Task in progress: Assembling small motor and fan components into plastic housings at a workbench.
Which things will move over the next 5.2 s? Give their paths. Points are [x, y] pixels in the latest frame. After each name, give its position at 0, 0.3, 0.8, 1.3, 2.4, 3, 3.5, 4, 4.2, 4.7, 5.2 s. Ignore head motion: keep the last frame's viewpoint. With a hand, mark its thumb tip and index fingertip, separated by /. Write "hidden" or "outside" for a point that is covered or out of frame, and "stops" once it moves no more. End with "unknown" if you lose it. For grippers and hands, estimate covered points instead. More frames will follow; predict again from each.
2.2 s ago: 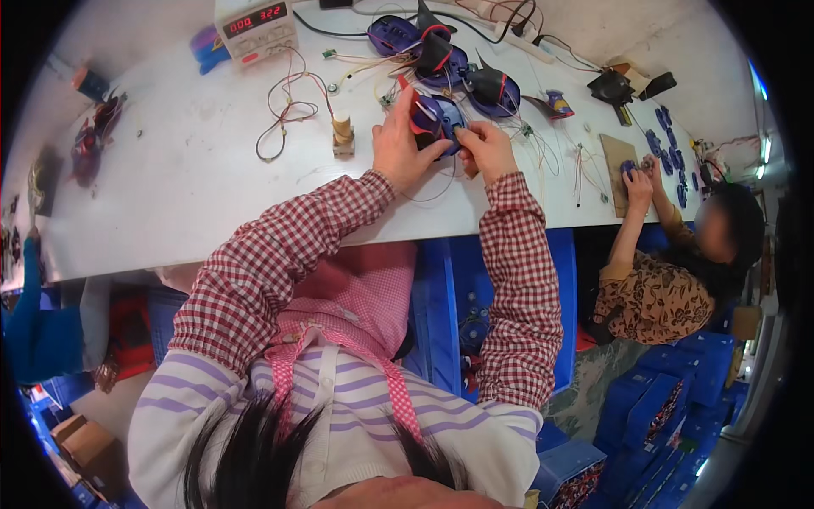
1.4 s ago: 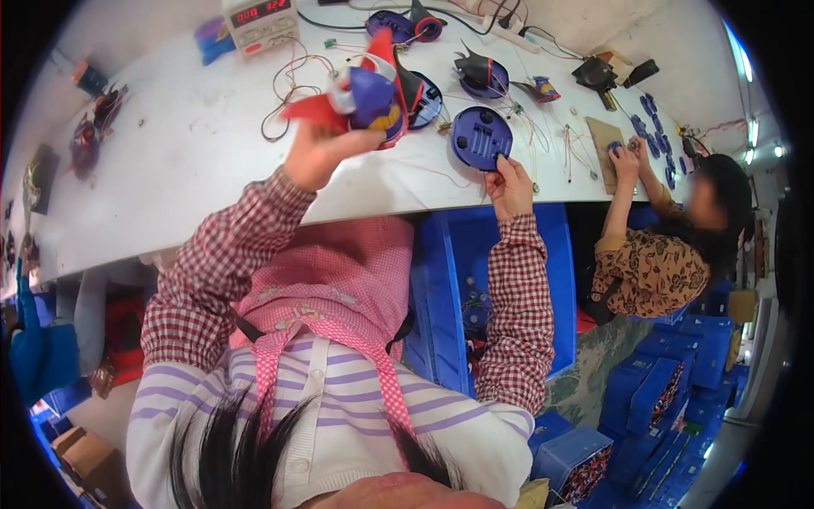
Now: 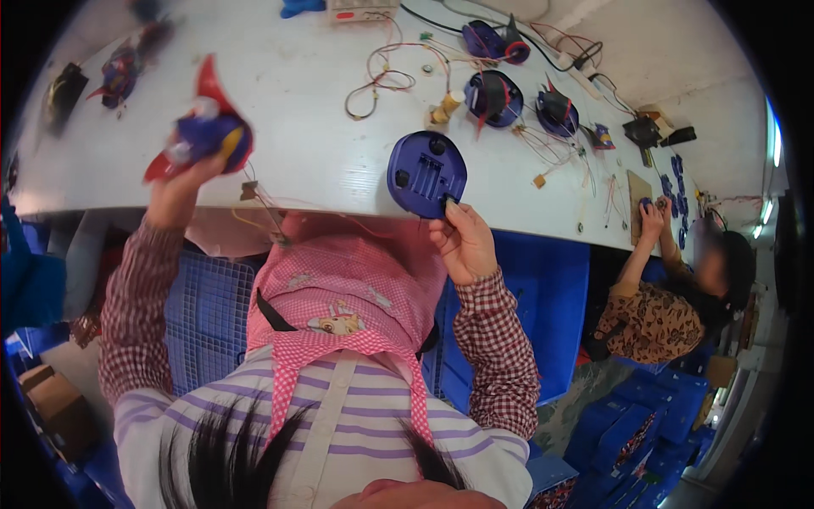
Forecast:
purple horned toy head with red cape: [207, 135] [238, 93] [230, 88] [234, 94] stops
round purple plastic base: [426, 174] [396, 161] [381, 147] [381, 147] [375, 162] stops
wooden-handled power test probe: [444, 111] [444, 111] [444, 111] [448, 108] [393, 149] [380, 151] stops
wire harness with small circuit boards: [258, 204] [214, 179] [226, 160] [226, 160] [226, 160] [232, 175] [234, 184] [234, 194] stops
left hand: [215, 165]/[203, 121] [246, 106]/[238, 80] [214, 96]/[216, 91] [330, 137]/[328, 116] [347, 128]/[343, 114] [231, 145]/[219, 151] [229, 148]/[221, 149] [230, 251]/[232, 248] [230, 246]/[232, 246] [227, 238]/[233, 231] [222, 238]/[229, 231]
right hand: [456, 208]/[447, 207] [425, 182]/[421, 186] [445, 122]/[462, 111] [443, 98]/[448, 95] [381, 155]/[387, 141] [274, 262]/[278, 241] [226, 243]/[225, 240] [246, 245]/[233, 249] [241, 244]/[232, 245] [245, 250]/[244, 236] [261, 225]/[250, 224]

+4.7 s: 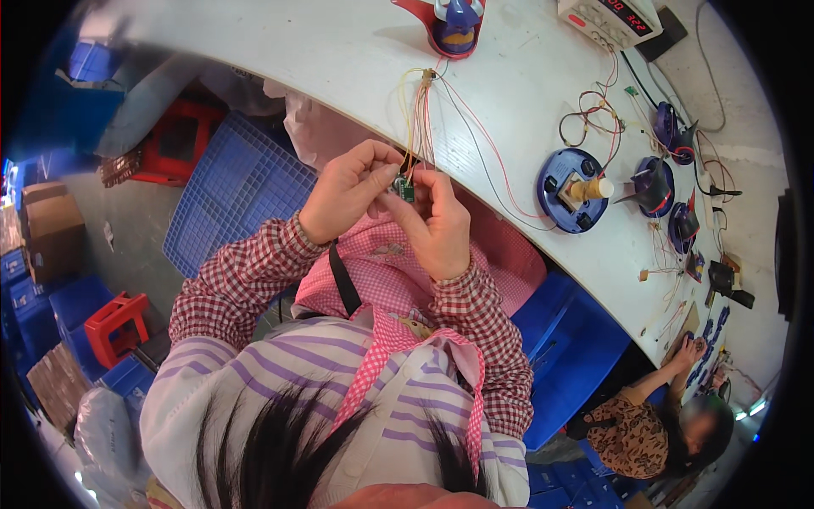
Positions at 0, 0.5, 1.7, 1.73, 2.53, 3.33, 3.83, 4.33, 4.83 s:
wire harness with small circuit boards: [418, 125] [420, 119] [427, 121] [427, 121] [442, 119] [428, 111] [427, 123] [437, 117] [441, 119]
left hand: [390, 168]/[398, 163] [380, 163]/[390, 159] [427, 73]/[431, 54] [428, 72]/[432, 53] [452, 70]/[446, 59] [370, 150]/[374, 143] [399, 186]/[409, 181] [430, 174]/[430, 180] [427, 185]/[420, 191]
right hand: [405, 194]/[406, 175] [443, 180]/[425, 169] [461, 168]/[449, 167] [463, 167]/[451, 165] [484, 160]/[473, 156] [483, 158]/[470, 154] [465, 164]/[458, 160] [436, 174]/[440, 170] [440, 199]/[445, 186]

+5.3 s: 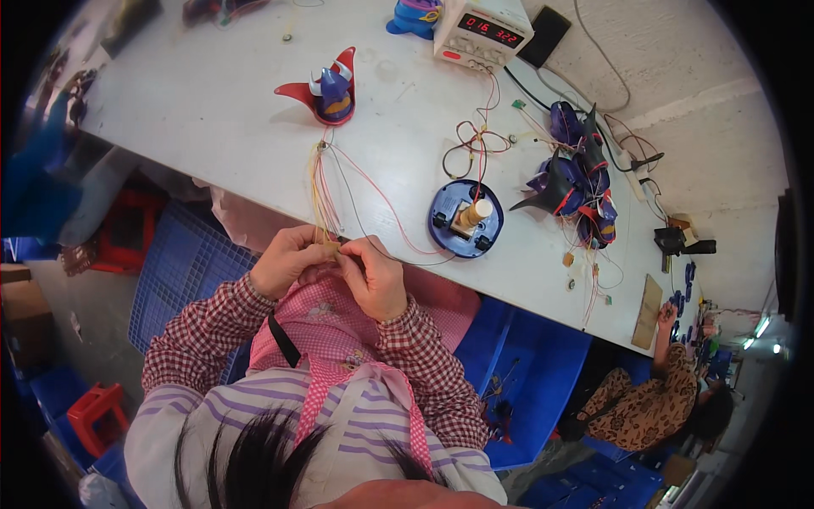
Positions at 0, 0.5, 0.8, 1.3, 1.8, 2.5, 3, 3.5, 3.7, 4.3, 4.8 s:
purple horned toy head with red cape: [331, 93] [331, 93] [331, 93] [331, 93] [331, 93] [325, 95] [345, 81] [443, 167] [470, 198] [239, 70] [199, 25]
round purple plastic base: [464, 219] [464, 219] [464, 219] [464, 219] [464, 210] [467, 220] [467, 220] [467, 220] [467, 233] [246, 91] [194, 36]
wooden-handled power test probe: [473, 214] [473, 214] [473, 214] [473, 214] [471, 207] [515, 165] stops
wire harness with small circuit boards: [322, 191] [323, 193] [323, 196] [327, 186] [327, 186] [327, 186] [315, 190] [425, 238] [424, 240] [246, 134] hidden
left hand: [332, 249]/[327, 254] [330, 252]/[329, 254] [327, 256]/[328, 258] [326, 252]/[317, 214] [461, 251]/[478, 182] [310, 138]/[284, 105] [349, 102]/[328, 98] [440, 180]/[449, 164] [460, 217]/[466, 187] [266, 90]/[264, 74] [221, 51]/[220, 43]
right hand: [344, 260]/[343, 250] [343, 262]/[343, 253] [340, 266]/[340, 256] [367, 322]/[373, 304] [463, 214]/[477, 203] [492, 142]/[518, 129] [315, 160]/[309, 138] [474, 207]/[484, 201] [490, 209]/[500, 206] [386, 174]/[400, 147] [575, 202]/[580, 193]

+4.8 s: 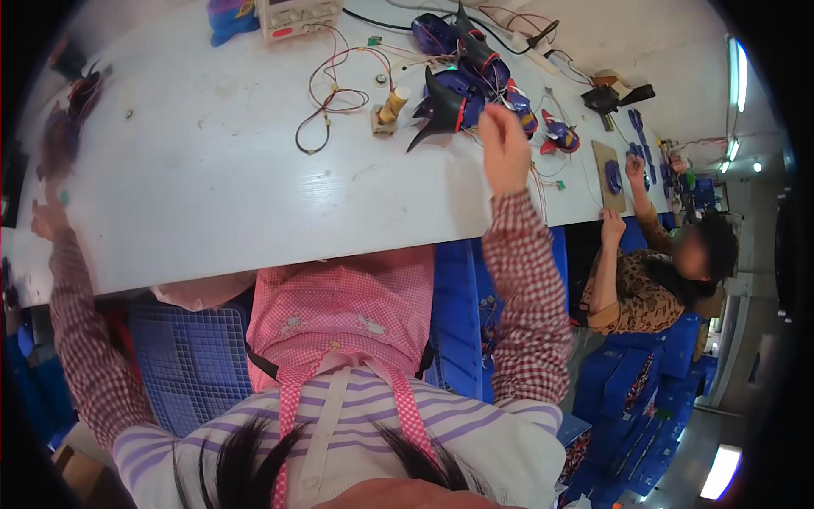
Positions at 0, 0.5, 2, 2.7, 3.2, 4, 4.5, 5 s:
wooden-handled power test probe: [388, 112] [388, 112] [388, 112] [388, 112] [388, 112] [373, 124] [326, 198] [328, 194]
purple horned toy head with red cape: [440, 107] [430, 113] [294, 280] [122, 321] [140, 177] [143, 183] stops
round purple plastic base: [462, 99] [447, 98] [454, 158] [363, 209] [323, 216] [320, 212] [313, 217] [310, 211]
wire harness with small circuit boards: hidden hidden [371, 280] [217, 386] [158, 340] stops
left hand: [65, 203]/[61, 195] [466, 166]/[431, 109] [335, 347]/[278, 332] [164, 389]/[97, 388] [146, 212]/[118, 185] [167, 245]/[161, 214] [279, 212]/[275, 191] [277, 215]/[275, 197]
right hand: [459, 113]/[461, 99] [462, 105]/[473, 96] [476, 174]/[465, 169] [408, 210]/[398, 200] [348, 215]/[357, 217] [356, 137]/[361, 126] [308, 224]/[310, 206] [312, 218]/[309, 203]

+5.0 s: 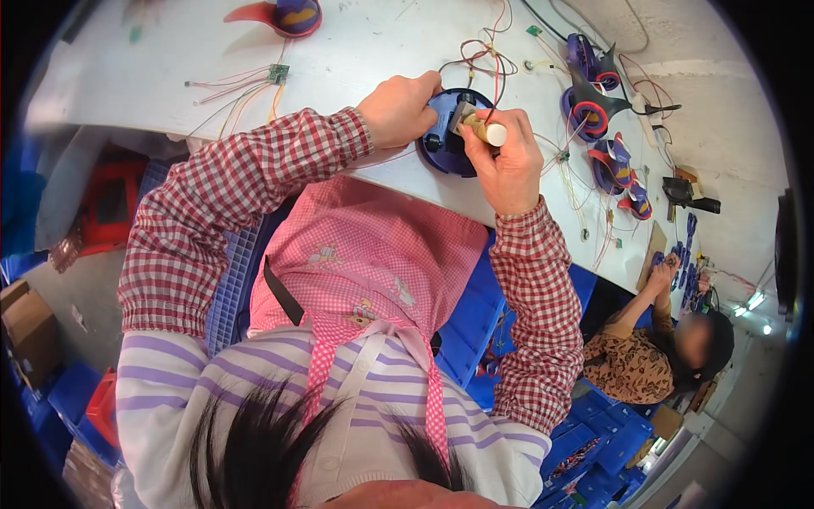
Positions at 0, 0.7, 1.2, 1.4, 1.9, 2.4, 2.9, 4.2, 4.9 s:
wire harness with small circuit boards: [263, 84] [263, 84] [263, 104] [269, 102] [270, 106] [272, 112] [272, 116] [277, 116] [270, 122]
left hand: [428, 114]/[431, 99] [424, 105]/[432, 88] [263, 71]/[269, 58] [270, 73]/[275, 62] [269, 75]/[267, 54] [248, 188]/[230, 169] [257, 201]/[260, 183] [275, 78]/[275, 72] [266, 237]/[257, 222]
right hand: [471, 134]/[484, 118] [456, 136]/[464, 122] [349, 246]/[357, 210] [269, 211]/[282, 172] [251, 187]/[255, 173] [268, 212]/[265, 201] [275, 205]/[270, 192] [284, 196]/[277, 190] [283, 204]/[277, 200]

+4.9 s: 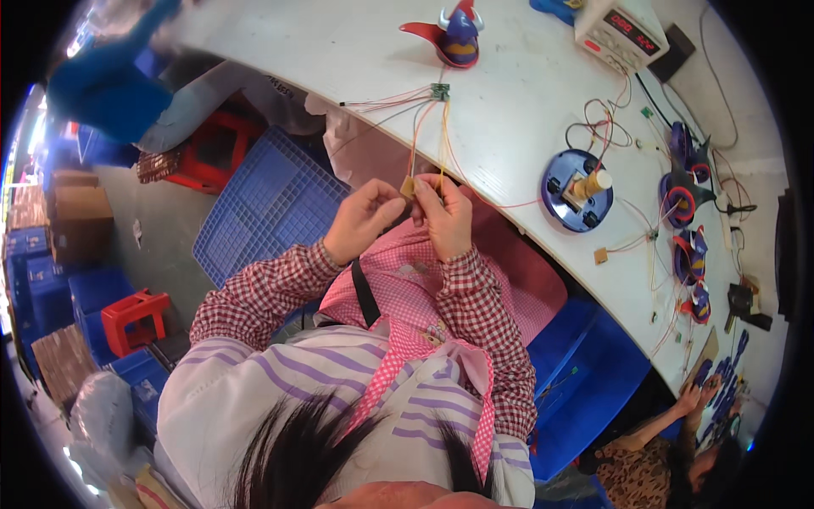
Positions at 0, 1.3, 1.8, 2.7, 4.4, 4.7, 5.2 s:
wooden-handled power test probe: [586, 187] [574, 192] [632, 179] [622, 168] stops
purple horned toy head with red cape: [458, 39] [458, 39] [458, 39] [595, 134] [732, 255] stops
round purple plastic base: [576, 191] [562, 192] [574, 194] [575, 177] [728, 263] [732, 253] [732, 253]
wire harness with small circuit boards: [430, 117] [428, 91] [428, 91] [569, 192] hidden hidden hidden
left hand: [391, 212]/[387, 196] [551, 221]/[570, 149] [446, 103]/[436, 60] [578, 144]/[587, 131] [684, 129]/[682, 127] [679, 126]/[671, 119] [684, 127]/[673, 120]
right hand: [420, 187]/[413, 183] [566, 179]/[577, 178] [632, 156]/[646, 160] [589, 179]/[599, 173] [738, 239]/[734, 248] [709, 176]/[703, 188] [691, 145]/[701, 162]

